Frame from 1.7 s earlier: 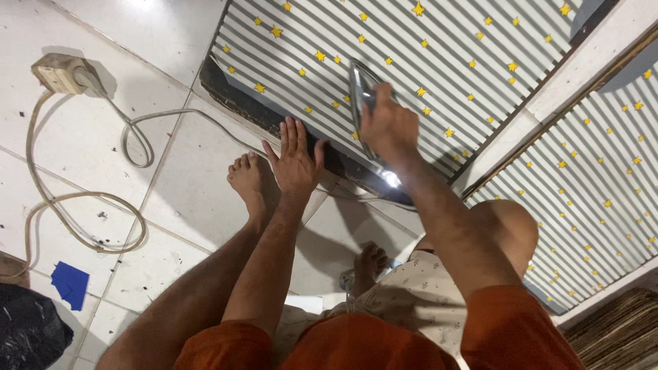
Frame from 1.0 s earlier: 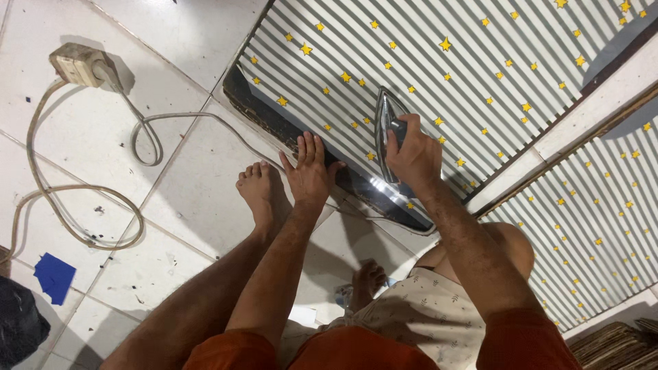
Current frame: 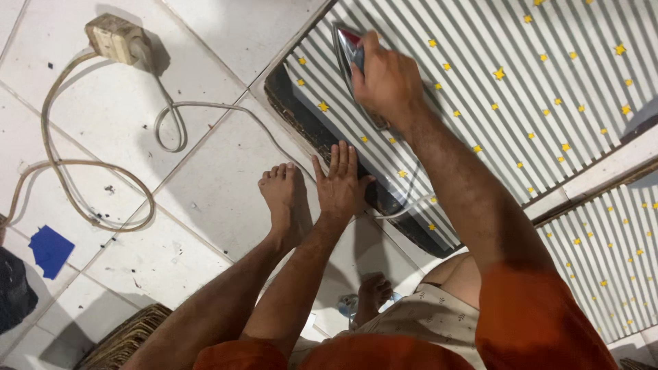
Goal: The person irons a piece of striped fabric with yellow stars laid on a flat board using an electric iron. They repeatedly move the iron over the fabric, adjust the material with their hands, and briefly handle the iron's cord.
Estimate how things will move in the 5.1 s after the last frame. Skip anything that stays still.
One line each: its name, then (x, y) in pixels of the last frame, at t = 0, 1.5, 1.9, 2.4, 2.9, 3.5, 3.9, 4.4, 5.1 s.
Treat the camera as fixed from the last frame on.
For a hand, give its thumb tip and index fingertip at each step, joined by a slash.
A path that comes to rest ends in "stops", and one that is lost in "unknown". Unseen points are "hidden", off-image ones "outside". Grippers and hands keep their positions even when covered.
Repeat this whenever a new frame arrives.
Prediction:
electric iron: (360, 74) (399, 84) (370, 16) (423, 62) (409, 3) (441, 29) (450, 35) (523, 125) (471, 55)
left hand: (372, 176)/(351, 146) (347, 117)/(332, 73) (346, 127)/(313, 61) (343, 127)/(312, 61) (347, 128)/(313, 59) (348, 128)/(315, 60) (346, 129)/(315, 60) (351, 133)/(319, 60) (347, 128)/(316, 61)
right hand: (355, 67)/(364, 48) (396, 69)/(415, 54) outside (433, 41)/(458, 33) outside outside (456, 9)/outside (537, 110)/(557, 108) (472, 50)/(507, 25)

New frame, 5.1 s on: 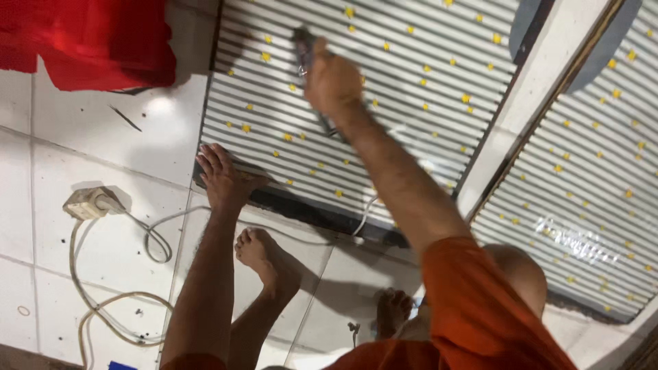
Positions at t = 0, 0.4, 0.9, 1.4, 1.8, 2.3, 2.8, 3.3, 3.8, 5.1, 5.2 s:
electric iron: (313, 80) (417, 117) (424, 129) (342, 102) (468, 143) (414, 86) (399, 63) (486, 83) (358, 31) (435, 1) (458, 7)
left hand: (267, 180)/(213, 145) (270, 181)/(212, 145) (272, 182)/(213, 144) (270, 183)/(214, 145) (273, 183)/(216, 146) (319, 138)/(289, 109) (322, 139)/(293, 109) (323, 140)/(295, 110) (317, 137)/(289, 108) stops
right hand: (311, 76)/(322, 45) (416, 102)/(432, 93) (420, 123)/(437, 110) (333, 102)/(343, 89) (469, 128)/(491, 123) (415, 61)/(433, 54) (388, 44)/(427, 14) (504, 56)/(526, 54) (351, 5)/outside outside outside

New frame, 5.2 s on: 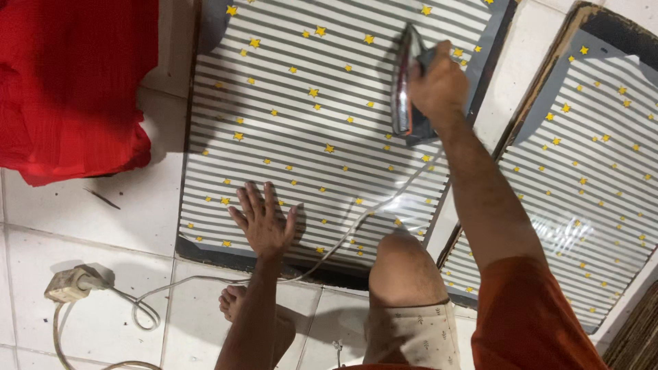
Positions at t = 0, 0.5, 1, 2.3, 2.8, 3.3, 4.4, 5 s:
electric iron: (413, 86) (450, 91) (326, 41) (425, 32) (471, 43) (425, 10) (408, 18) outside
left hand: (295, 207)/(267, 184) (250, 155)/(217, 126) stops
right hand: (413, 61)/(432, 55) (466, 65)/(488, 58) (316, 12)/outside (436, 5)/outside (491, 11)/(516, 13) outside outside outside

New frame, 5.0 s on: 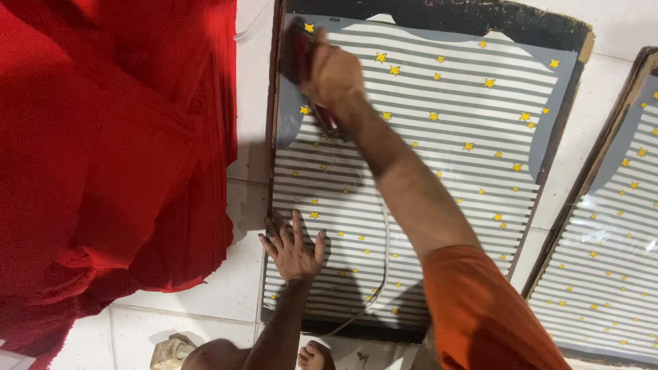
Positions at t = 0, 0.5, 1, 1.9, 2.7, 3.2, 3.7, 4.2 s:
electric iron: (309, 76) (407, 91) (526, 131) (342, 296) outside (137, 340) stops
left hand: (321, 234)/(294, 211) (321, 235)/(294, 213) (321, 235)/(293, 212) (300, 349)/(300, 330) outside (140, 361)/(144, 349) (264, 321)/(255, 315) (265, 312)/(260, 310)
right hand: (305, 65)/(326, 28) (400, 62)/(428, 56) (543, 107)/(561, 106) (350, 329)/(366, 295) (296, 352)/(301, 326) (303, 330)/(298, 320) (279, 331)/(279, 319) (277, 329)/(279, 320)

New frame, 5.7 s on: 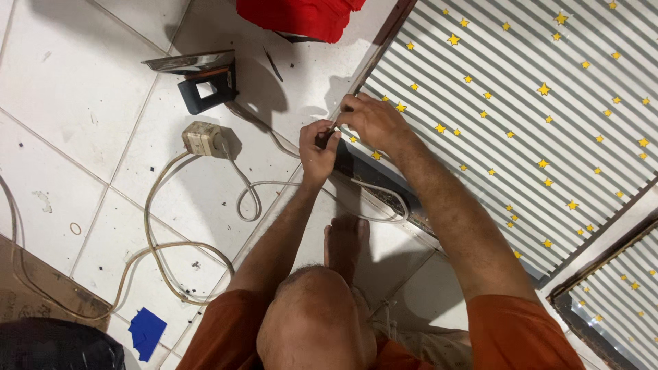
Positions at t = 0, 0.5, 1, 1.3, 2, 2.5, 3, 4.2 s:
clear plastic transfer film: (524, 108) (522, 108) (522, 106) (522, 109) (526, 129) (522, 132) stops
left hand: (339, 131)/(331, 123) (336, 132)/(342, 124) (335, 135)/(342, 127) (336, 137)/(342, 127) (346, 134)/(347, 130) (348, 131)/(345, 127) (348, 138)/(354, 129) (349, 136)/(355, 124)
right hand: (350, 123)/(342, 127) (351, 121)/(350, 126) (347, 127)/(347, 123) (348, 123)/(350, 115) (358, 117)/(363, 106) (359, 129)/(360, 128) (364, 127)/(366, 126) (369, 128)/(372, 127)

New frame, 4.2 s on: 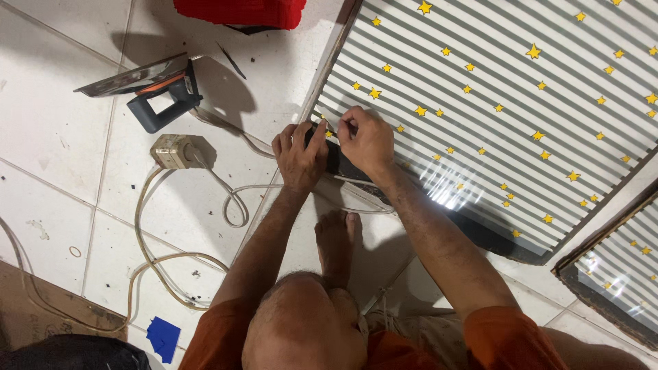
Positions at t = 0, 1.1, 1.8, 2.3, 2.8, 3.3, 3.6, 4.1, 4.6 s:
electric iron: (154, 90) (154, 90) (140, 92) (328, 143) (335, 144) (216, 125) (177, 93) (206, 117) (206, 115)
left hand: (322, 135)/(326, 122) (315, 134)/(301, 120) (138, 105)/(133, 108) (336, 160)/(330, 178) (334, 148)/(326, 173) (216, 140)/(216, 152) (203, 119)/(198, 125) (230, 143)/(216, 137) (324, 139)/(317, 129)
right hand: (342, 123)/(345, 122) (318, 136)/(328, 126) (333, 134)/(329, 114) (324, 189)/(334, 143) (332, 181)/(342, 133) (327, 165)/(326, 151) (315, 144)/(328, 122) (329, 142)/(329, 137) (337, 132)/(338, 127)

